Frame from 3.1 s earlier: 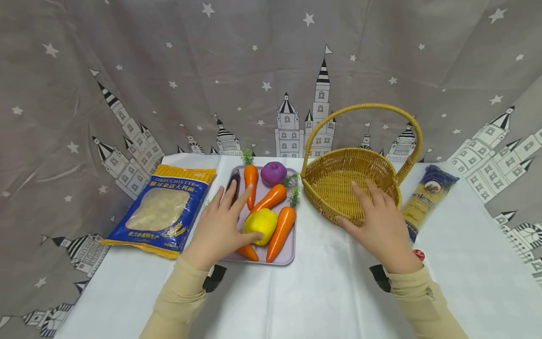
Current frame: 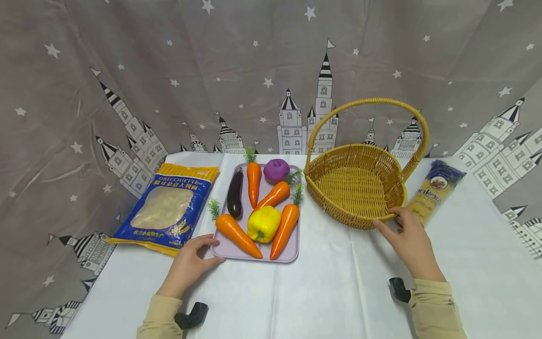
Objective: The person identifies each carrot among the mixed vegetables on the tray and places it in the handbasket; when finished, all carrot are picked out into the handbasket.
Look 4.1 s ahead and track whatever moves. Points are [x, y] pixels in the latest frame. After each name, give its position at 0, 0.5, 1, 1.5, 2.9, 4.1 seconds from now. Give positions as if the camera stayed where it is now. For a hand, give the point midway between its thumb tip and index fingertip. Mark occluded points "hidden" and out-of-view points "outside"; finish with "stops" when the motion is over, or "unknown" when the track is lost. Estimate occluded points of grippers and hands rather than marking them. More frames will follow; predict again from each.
wicker basket with handle: [356, 181] [355, 181] [356, 181] [355, 186] [355, 198] [355, 199]
left hand: [212, 249] [210, 254] [209, 256] [207, 262] [206, 273] unknown
right hand: [372, 215] [372, 215] [371, 216] [371, 223] [373, 238] [381, 238]

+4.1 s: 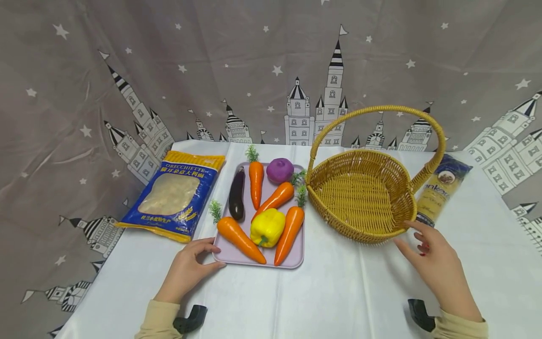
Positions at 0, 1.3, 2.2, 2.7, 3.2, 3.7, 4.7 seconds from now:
orange carrot: [290, 233] [290, 233] [290, 233] [290, 233] [283, 227] [281, 225] [281, 222]
right hand: [387, 230] [300, 236] [288, 232] [286, 227] [279, 224] [271, 221] [263, 218]

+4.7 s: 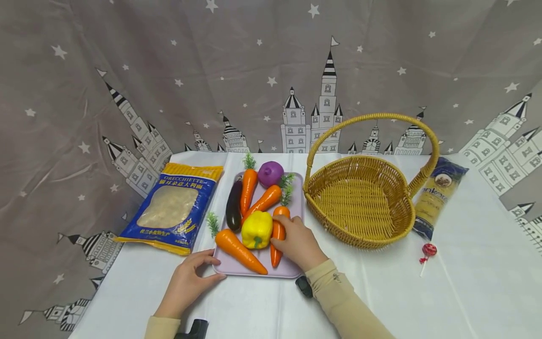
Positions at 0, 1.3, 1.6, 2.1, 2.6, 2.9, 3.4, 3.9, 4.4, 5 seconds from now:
orange carrot: [279, 234] [287, 220] [296, 213] [326, 209] [358, 199] [371, 197] [372, 204] [369, 209] stops
right hand: [263, 228] [271, 219] [279, 214] [309, 210] [341, 198] [354, 194] [354, 200] [352, 208] [352, 210] [355, 202]

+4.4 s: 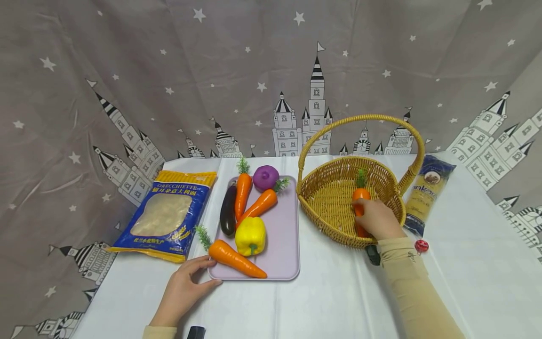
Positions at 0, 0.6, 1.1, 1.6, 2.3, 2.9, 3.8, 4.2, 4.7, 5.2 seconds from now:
right hand: [345, 210] [347, 202] [345, 193] [316, 198] [267, 217] [263, 207] [259, 195] [256, 193] stops

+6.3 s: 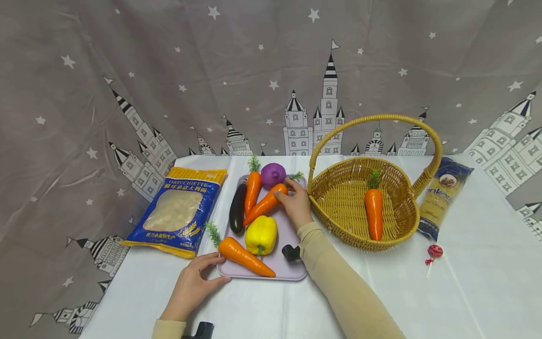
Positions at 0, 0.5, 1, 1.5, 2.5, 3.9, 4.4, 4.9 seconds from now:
orange carrot: [267, 203] [261, 195] [265, 197] [291, 199] [367, 187] [358, 208] stops
right hand: [270, 184] [266, 177] [269, 175] [295, 175] [362, 165] [340, 190] stops

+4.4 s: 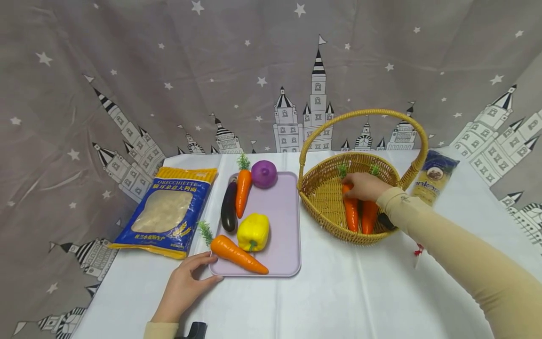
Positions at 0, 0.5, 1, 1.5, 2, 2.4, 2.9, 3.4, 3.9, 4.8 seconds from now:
right hand: [332, 189] [333, 187] [330, 184] [287, 199] [254, 199] [246, 194] [241, 192] [234, 191] [227, 192] [228, 195]

